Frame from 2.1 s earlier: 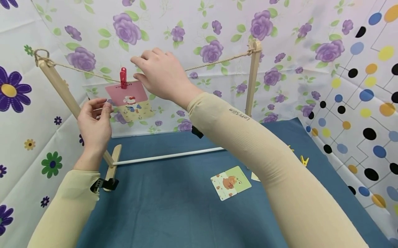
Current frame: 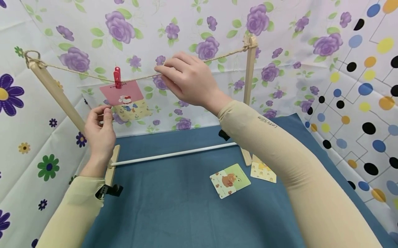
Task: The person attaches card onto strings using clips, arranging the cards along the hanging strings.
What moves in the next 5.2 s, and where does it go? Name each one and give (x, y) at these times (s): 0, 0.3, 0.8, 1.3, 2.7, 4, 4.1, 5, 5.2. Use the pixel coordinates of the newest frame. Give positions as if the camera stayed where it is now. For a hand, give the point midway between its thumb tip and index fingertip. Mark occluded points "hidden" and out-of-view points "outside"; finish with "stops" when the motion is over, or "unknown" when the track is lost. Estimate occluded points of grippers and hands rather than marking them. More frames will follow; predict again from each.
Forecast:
left hand: (110, 108) (112, 112) (122, 119) (144, 130) (205, 160) (236, 173) (236, 174) (231, 177) (230, 176)
right hand: (158, 74) (165, 84) (182, 99) (200, 120) (244, 134) (295, 150) stops

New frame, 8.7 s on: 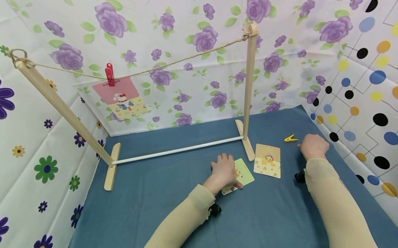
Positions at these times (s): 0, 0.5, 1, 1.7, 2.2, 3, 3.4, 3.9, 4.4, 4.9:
green cartoon card: (237, 176) (237, 176) (234, 175) (229, 174) (227, 174) (225, 176) (224, 176) (223, 174) (224, 168) (221, 160)
yellow clothespin: hidden hidden hidden hidden (309, 153) (310, 155) (309, 155) (301, 151) (292, 145) (285, 137)
left hand: (234, 171) (234, 170) (228, 167) (221, 162) (219, 162) (217, 164) (215, 165) (214, 164) (213, 161) (209, 156)
right hand: (299, 146) (299, 146) (299, 146) (299, 149) (302, 149) (303, 151) (303, 152) (299, 145) (292, 140) (284, 137)

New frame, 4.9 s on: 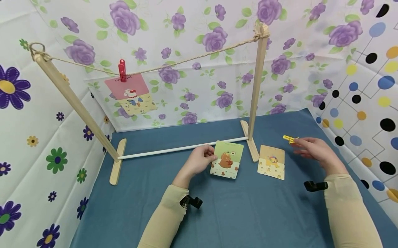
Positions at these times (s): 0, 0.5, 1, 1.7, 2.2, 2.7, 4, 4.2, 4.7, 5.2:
green cartoon card: (226, 160) (224, 154) (221, 151) (215, 148) (210, 148) (206, 142) (201, 131) (199, 130) (195, 123) (192, 116)
yellow clothespin: (290, 139) (282, 137) (278, 136) (276, 127) (270, 124) (269, 118) (254, 114) (252, 112) (245, 106) (237, 98)
left hand: (214, 155) (211, 151) (208, 149) (203, 147) (198, 147) (194, 141) (188, 131) (187, 130) (182, 125) (179, 118)
right hand: (289, 139) (282, 138) (278, 135) (276, 127) (272, 122) (271, 116) (258, 111) (256, 109) (248, 104) (240, 96)

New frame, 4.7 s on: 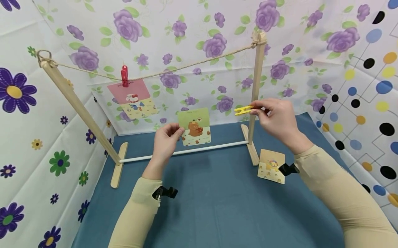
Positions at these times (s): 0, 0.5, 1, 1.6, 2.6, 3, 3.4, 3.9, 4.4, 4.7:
green cartoon card: (195, 127) (192, 120) (187, 111) (184, 105) (178, 97) (176, 95) (176, 96) (173, 97) stops
yellow clothespin: (244, 110) (236, 102) (229, 93) (219, 81) (197, 65) (183, 62) (177, 64) (175, 69) (175, 73) (175, 75)
left hand: (182, 128) (179, 121) (174, 114) (172, 108) (166, 100) (163, 98) stops
right hand: (247, 108) (239, 100) (233, 91) (224, 78) (201, 62) (187, 59) (181, 61) (180, 67) (181, 69) (181, 71)

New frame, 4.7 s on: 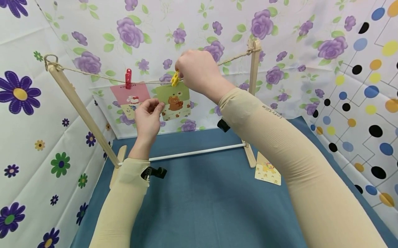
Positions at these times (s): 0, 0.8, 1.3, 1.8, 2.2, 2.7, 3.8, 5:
right hand: (181, 75) (183, 75) (185, 77) (186, 77) (185, 78) (180, 80) (180, 74) (202, 86)

